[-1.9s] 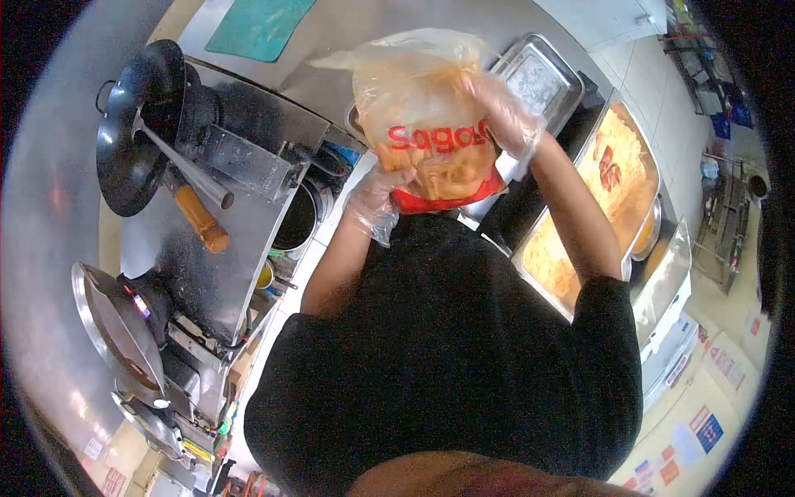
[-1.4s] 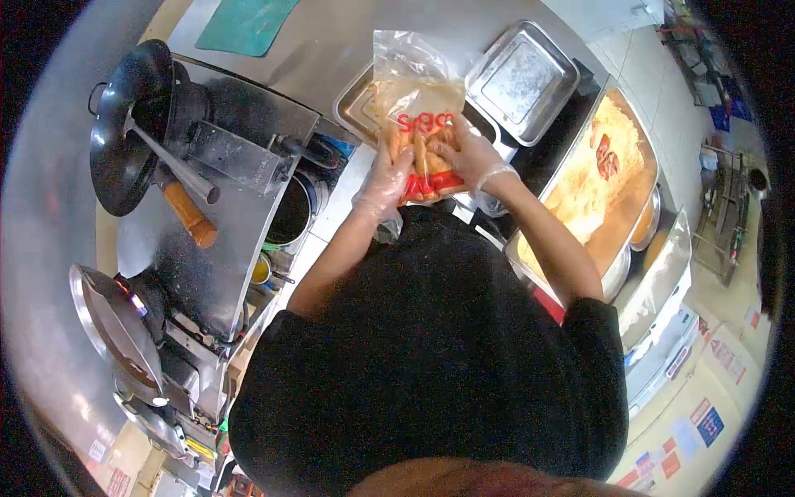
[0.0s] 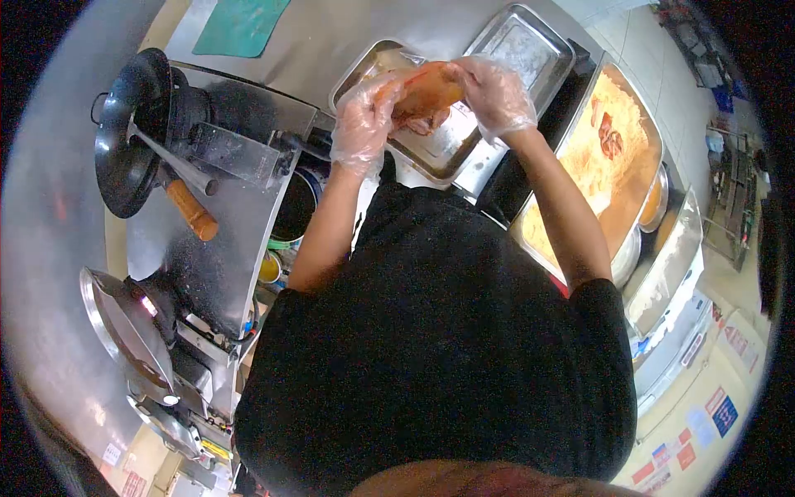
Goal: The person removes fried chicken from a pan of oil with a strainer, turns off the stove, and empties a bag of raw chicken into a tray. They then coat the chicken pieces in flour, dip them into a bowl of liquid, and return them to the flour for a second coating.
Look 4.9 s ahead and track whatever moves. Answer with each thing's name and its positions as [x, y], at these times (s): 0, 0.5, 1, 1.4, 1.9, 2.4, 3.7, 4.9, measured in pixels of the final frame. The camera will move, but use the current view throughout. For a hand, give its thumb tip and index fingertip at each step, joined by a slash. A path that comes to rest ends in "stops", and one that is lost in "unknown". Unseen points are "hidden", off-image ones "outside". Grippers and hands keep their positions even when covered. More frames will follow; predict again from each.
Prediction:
clear plastic bag with red print: [425, 92] [425, 100] [432, 88] [434, 96] [445, 103] [440, 123] [417, 169] [421, 89]
batch of raw chicken pieces: [425, 109] [421, 126] [431, 122] [419, 106] stops
left hand: [394, 86]/[393, 80] [413, 101]/[406, 90] [402, 77]/[402, 69] [407, 101]/[403, 90] [446, 149]/[448, 124] [412, 120]/[411, 90] [408, 197]/[405, 184] [418, 183]/[408, 174]
right hand: [450, 73]/[452, 72] [455, 100]/[468, 81] [465, 91]/[460, 81] [467, 97]/[461, 88] [481, 107]/[478, 104] [452, 133]/[459, 131] [439, 175]/[436, 149] [440, 107]/[427, 93]

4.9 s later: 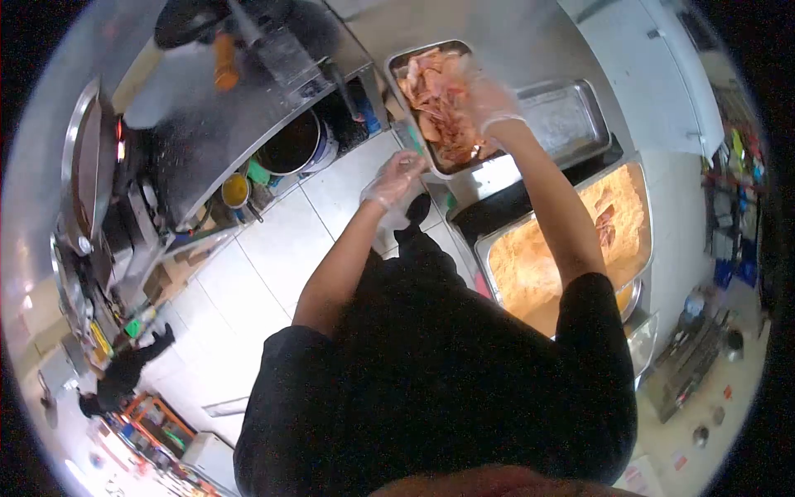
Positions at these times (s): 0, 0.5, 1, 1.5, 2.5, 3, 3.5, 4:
clear plastic bag with red print: [470, 84] [217, 328] [209, 413] [232, 451] [281, 464] [318, 476] hidden hidden
left hand: [420, 161]/[415, 153] [213, 348]/[216, 319] [211, 414]/[208, 411] [262, 453]/[268, 445] [242, 426]/[241, 421] [252, 456]/[250, 448] [244, 463]/[249, 455] [202, 455]/[216, 450]
right hand: [477, 106]/[473, 92] [225, 331]/[223, 324] [210, 415]/[197, 412] [232, 452]/[231, 449] [281, 466]/[283, 465] [311, 478]/[314, 478] [278, 472]/[278, 469] [220, 465]/[220, 466]

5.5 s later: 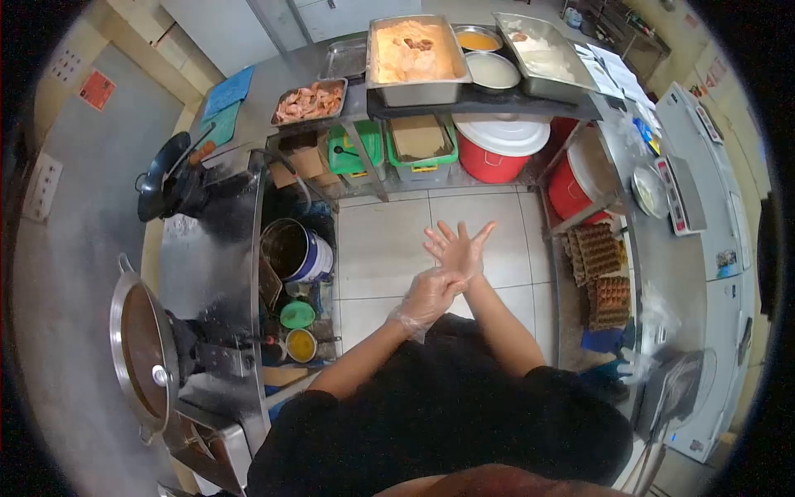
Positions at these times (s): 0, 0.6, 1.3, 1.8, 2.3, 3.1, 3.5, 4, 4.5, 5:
left hand: [462, 285]/[461, 282] [379, 80]/[383, 76] [384, 15]/[379, 14] [391, 20]/[387, 22] [389, 29]/[398, 29] [388, 27]/[394, 35] [410, 44]/[410, 46] [406, 43]/[393, 38] [419, 27]/[417, 30] [417, 27]/[417, 31]
right hand: [495, 225]/[455, 223] [410, 40]/[419, 44] [406, 6]/[406, 6] [420, 10]/[419, 10] [400, 25]/[402, 26] [409, 54]/[410, 55] [440, 60]/[443, 62] [426, 37]/[429, 43] [433, 31]/[437, 37] [440, 25]/[442, 22]

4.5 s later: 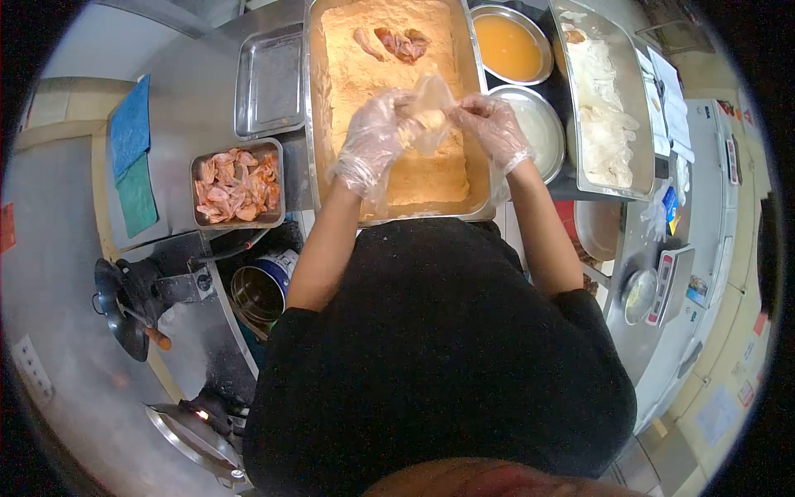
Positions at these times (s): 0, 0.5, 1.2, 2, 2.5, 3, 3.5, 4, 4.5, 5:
small handful of chicken wings: [400, 45] [400, 45] [400, 45] [400, 45] [400, 43] [385, 36] [388, 58] [391, 81] [395, 106] [399, 156]
left hand: [418, 107]/[412, 102] [415, 109]/[413, 110] [458, 149]/[457, 138] [388, 89]/[377, 90] [367, 22]/[362, 33] [389, 51]/[385, 49] [400, 144]/[398, 103] [382, 162]/[381, 148] [390, 122]/[384, 102] [382, 160]/[379, 143]
right hand: [449, 110]/[453, 113] [472, 115]/[476, 104] [457, 94]/[441, 93] [415, 49]/[427, 34] [398, 20]/[417, 20] [401, 53]/[397, 35] [414, 154]/[413, 131] [419, 166]/[425, 137] [402, 123]/[403, 96] [413, 161]/[424, 153]

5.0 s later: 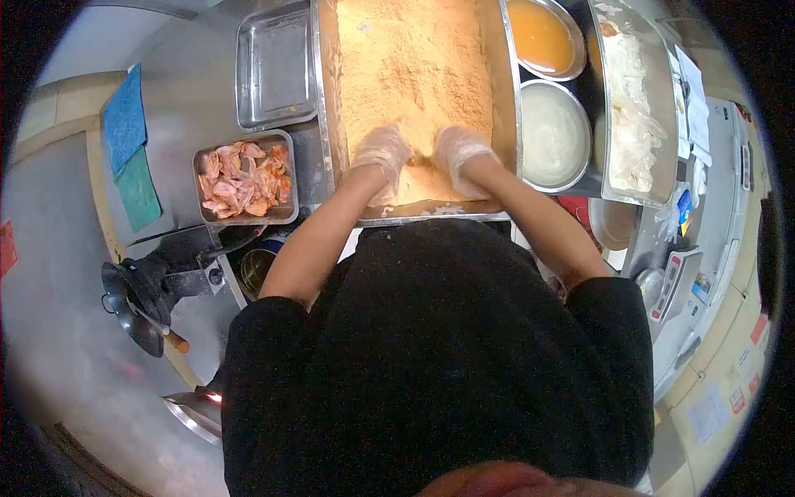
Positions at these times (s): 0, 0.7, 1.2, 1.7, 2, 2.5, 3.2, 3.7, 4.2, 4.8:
small handful of chicken wings: [420, 149] [420, 123] [425, 156] [422, 162] [434, 137] [456, 125] [446, 100] [442, 100] [460, 86] [451, 137]
flour-coated chicken wing: hidden hidden hidden hidden hidden [385, 124] [402, 35] stops
left hand: [402, 154]/[398, 134] [422, 147]/[408, 109] [406, 152]/[399, 147] [404, 152]/[399, 140] [398, 144]/[397, 140] [388, 124]/[377, 115] [429, 147]/[426, 123] [416, 144]/[416, 137] [409, 156]/[409, 147] [406, 71]/[409, 80]
right hand: [436, 158]/[447, 148] [439, 137]/[432, 110] [455, 157]/[453, 145] [445, 164]/[448, 155] [454, 151]/[458, 140] [460, 128]/[466, 123] [468, 112]/[451, 97] [448, 110]/[445, 106] [462, 111]/[456, 97] [454, 143]/[461, 141]

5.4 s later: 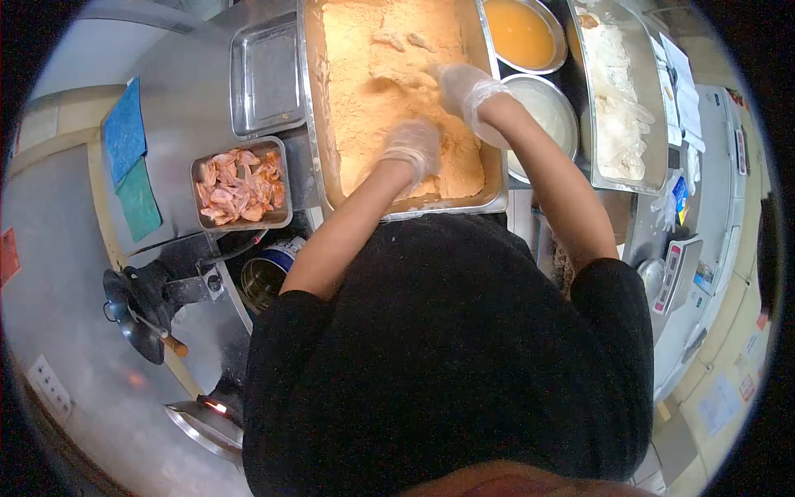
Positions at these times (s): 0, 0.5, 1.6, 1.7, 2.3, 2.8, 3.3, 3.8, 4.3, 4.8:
small handful of chicken wings: [434, 77] [438, 155] [420, 136] [430, 144] [424, 130] [414, 122] [419, 117] [440, 129] [454, 131] [462, 134]
flour-coated chicken wing: [388, 41] [388, 41] [388, 41] [388, 41] [388, 41] [388, 41] [388, 41] [392, 28] [369, 33] [380, 38]
left hand: [432, 160]/[428, 144] [420, 166]/[419, 152] [371, 99]/[359, 94] [374, 103]/[364, 99] [374, 110]/[364, 105] [375, 117]/[366, 109] [410, 131]/[408, 121] [398, 45]/[404, 40] [375, 46]/[368, 38] [378, 45]/[370, 42]
right hand: [440, 91]/[435, 85] [451, 157]/[453, 152] [436, 155]/[427, 145] [448, 165]/[436, 148] [429, 149]/[429, 132] [418, 127]/[421, 122] [412, 131]/[418, 116] [441, 130]/[448, 130] [456, 130]/[460, 133] [464, 137]/[466, 139]

